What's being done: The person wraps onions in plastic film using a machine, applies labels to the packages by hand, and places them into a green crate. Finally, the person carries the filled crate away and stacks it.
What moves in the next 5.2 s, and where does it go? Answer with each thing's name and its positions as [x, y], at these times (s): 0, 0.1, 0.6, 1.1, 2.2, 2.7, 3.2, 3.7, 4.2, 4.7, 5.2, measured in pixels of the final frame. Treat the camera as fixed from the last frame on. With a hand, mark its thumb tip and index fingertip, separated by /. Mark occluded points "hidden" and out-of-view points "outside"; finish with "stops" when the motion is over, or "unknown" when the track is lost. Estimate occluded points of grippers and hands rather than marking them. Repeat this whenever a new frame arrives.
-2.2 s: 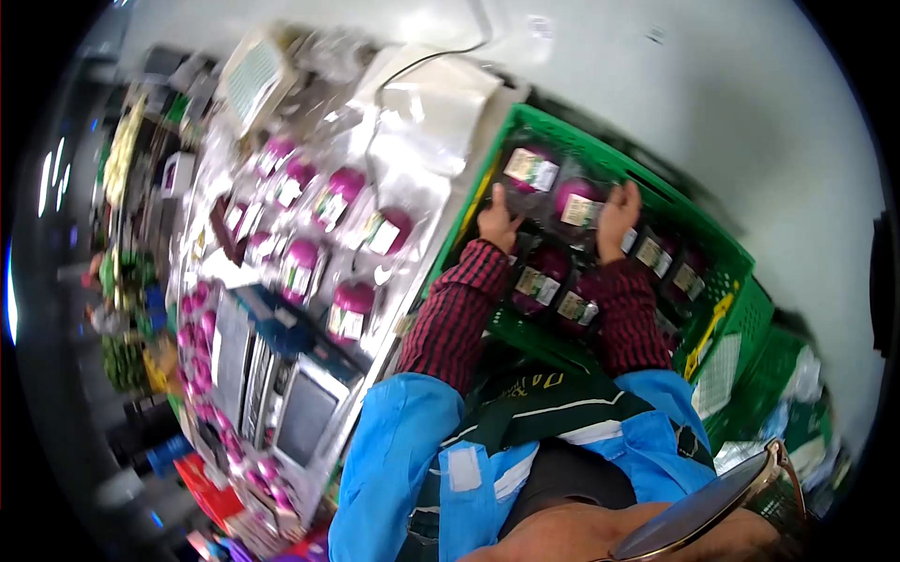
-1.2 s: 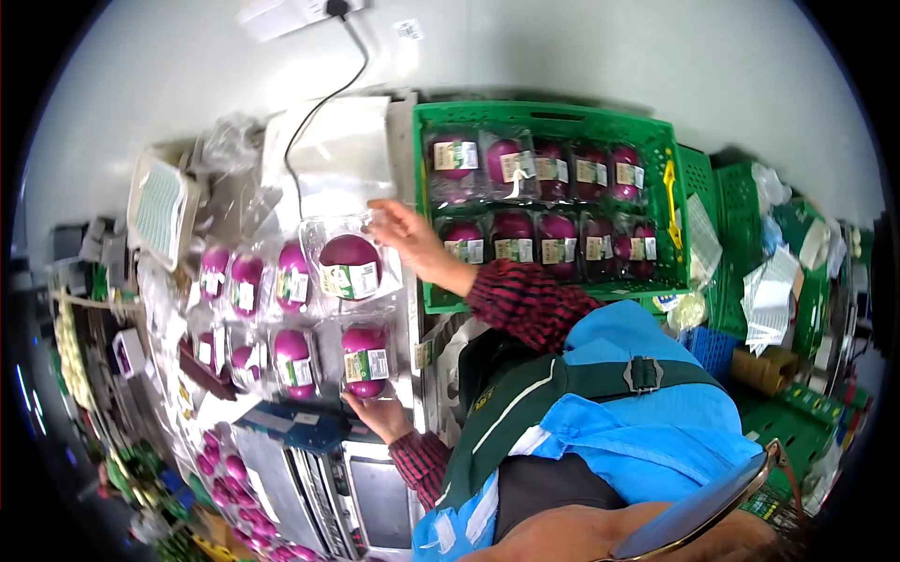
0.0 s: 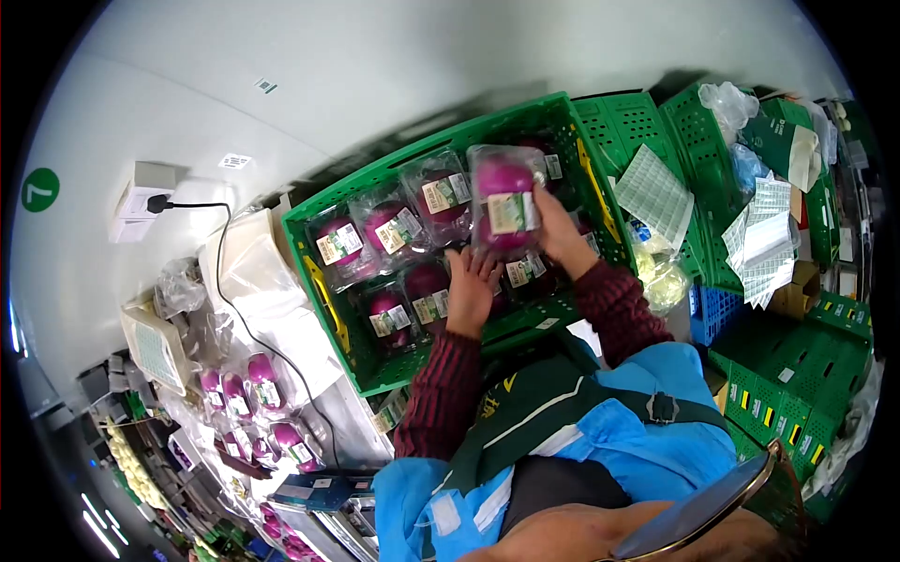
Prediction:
labelled two-onion pack: [505, 201] [514, 182] [502, 176] stops
labelled two-onion pack: [264, 384] [264, 384] [264, 384] [261, 390] [382, 324] stops
labelled two-onion pack: [294, 445] [294, 445] [294, 445] [300, 438] [299, 417] [470, 225] [546, 158] stops
labelled red onion pack: [235, 395] [235, 395] [235, 395] [235, 395] [235, 395] [235, 395] [235, 395] [235, 395] [233, 403] [225, 393] [432, 306]
labelled red onion pack: [263, 451] [263, 451] [263, 451] [263, 451] [263, 451] [263, 451] [263, 451] [263, 451] [264, 448] [270, 459] [279, 439]
left hand: [444, 252]/[471, 242] [437, 239]/[464, 238] [354, 342]/[361, 329] [293, 469]/[306, 457] [304, 462]/[303, 430] [472, 294]/[477, 266] [487, 217]/[503, 218] [275, 395]/[278, 383] [249, 435]/[248, 435] [245, 459]/[255, 460] [237, 418]/[264, 406]
right hand: [533, 183]/[510, 185] [541, 168]/[522, 173] [441, 192]/[435, 179] [258, 374]/[259, 359] [387, 292]/[386, 280] [515, 256]/[504, 242] [566, 194]/[570, 181] [265, 350]/[266, 344] [228, 395]/[234, 383] [224, 372]/[216, 355] [437, 264]/[431, 270]

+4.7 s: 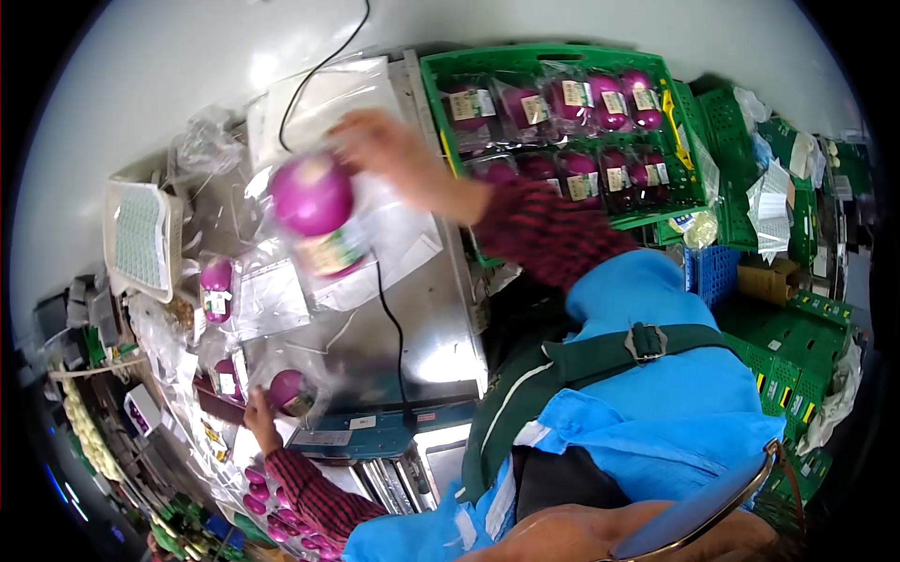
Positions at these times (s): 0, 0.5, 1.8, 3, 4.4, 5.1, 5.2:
labelled red onion pack: [318, 214] [533, 196] hidden [529, 194] stops
labelled red onion pack: [291, 391] [393, 301] hidden [595, 188] stops
labelled red onion pack: [215, 289] [215, 289] [215, 289] [605, 97] [508, 202] stops
labelled red onion pack: [228, 377] [228, 377] [228, 377] [207, 405] [623, 176] hidden hidden
left hand: [254, 390]/[265, 393] [324, 263]/[374, 248] [274, 317]/[256, 313] [183, 436]/[192, 420] [663, 154]/[653, 164] [426, 156]/[409, 157] [441, 147]/[436, 154]
right hand: [347, 165]/[340, 140] [565, 147]/[552, 155] [342, 225]/[332, 218] [649, 53]/[614, 55] [640, 189]/[658, 170] [681, 128]/[679, 129] [691, 135]/[690, 135]

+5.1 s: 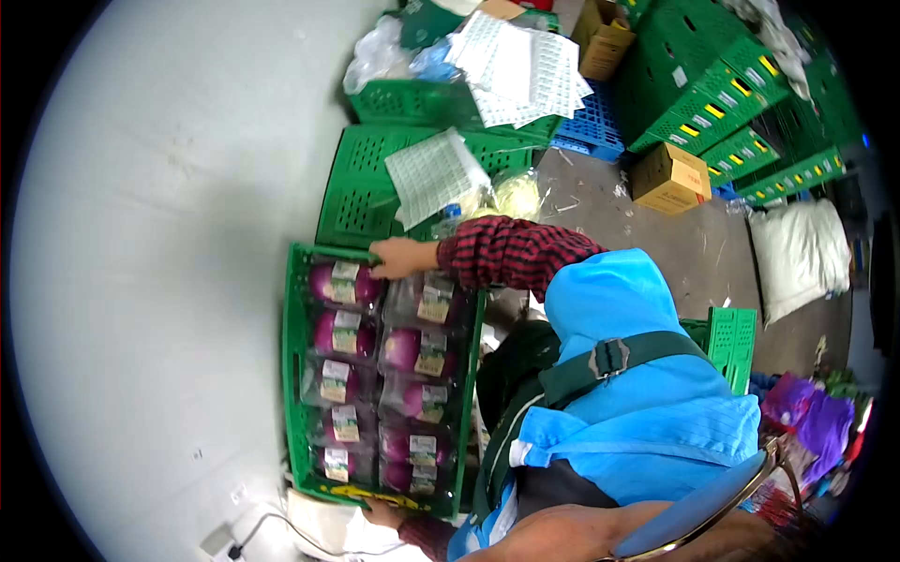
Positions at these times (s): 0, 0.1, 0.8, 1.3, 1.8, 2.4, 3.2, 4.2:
green crate of packaged onions: [382, 377] [381, 376] [662, 368] [802, 306] [808, 249] [815, 243] [854, 184] [844, 162]
left hand: [367, 493]/[365, 495] [364, 493]/[368, 491] [520, 533]/[507, 532] [812, 310]/[805, 308] [803, 166]/[794, 156] [815, 178]/[810, 171] unknown
right hand: [374, 275]/[378, 260] [382, 277]/[385, 258] [822, 302]/[809, 271] [858, 331]/[853, 314] [851, 312]/[846, 311] [846, 303]/[843, 303] unknown

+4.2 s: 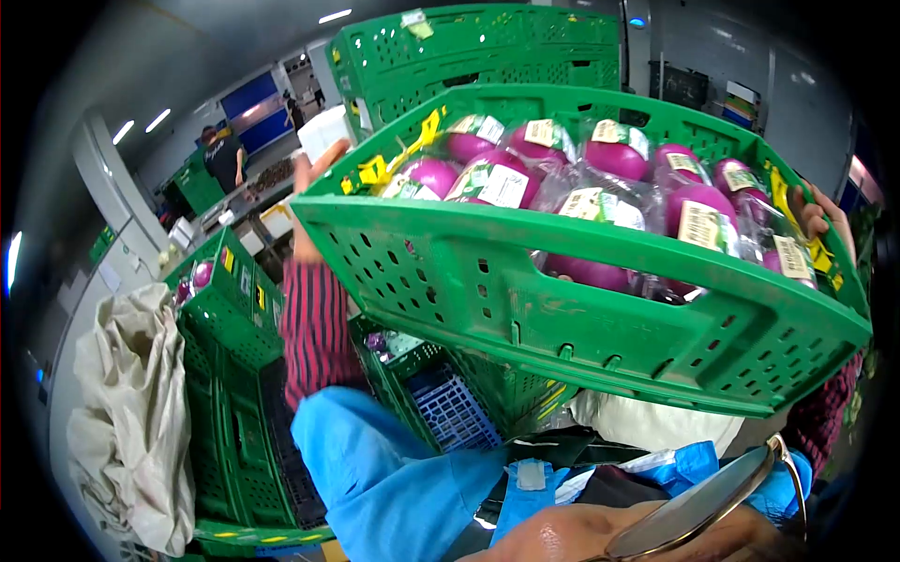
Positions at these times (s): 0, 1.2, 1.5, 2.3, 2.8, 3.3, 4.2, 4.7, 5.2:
green crate of packaged onions: [584, 246] [534, 217] [522, 207] [505, 154] hidden hidden hidden hidden hidden
left hand: [311, 164]/[352, 153] [383, 151]/[396, 156] [374, 146]/[386, 146] [421, 371]/[429, 370] outside outside unknown
right hand: [814, 189]/[798, 185] [735, 144]/[717, 152] [702, 122]/[684, 132] [674, 236]/[664, 209] outside outside unknown

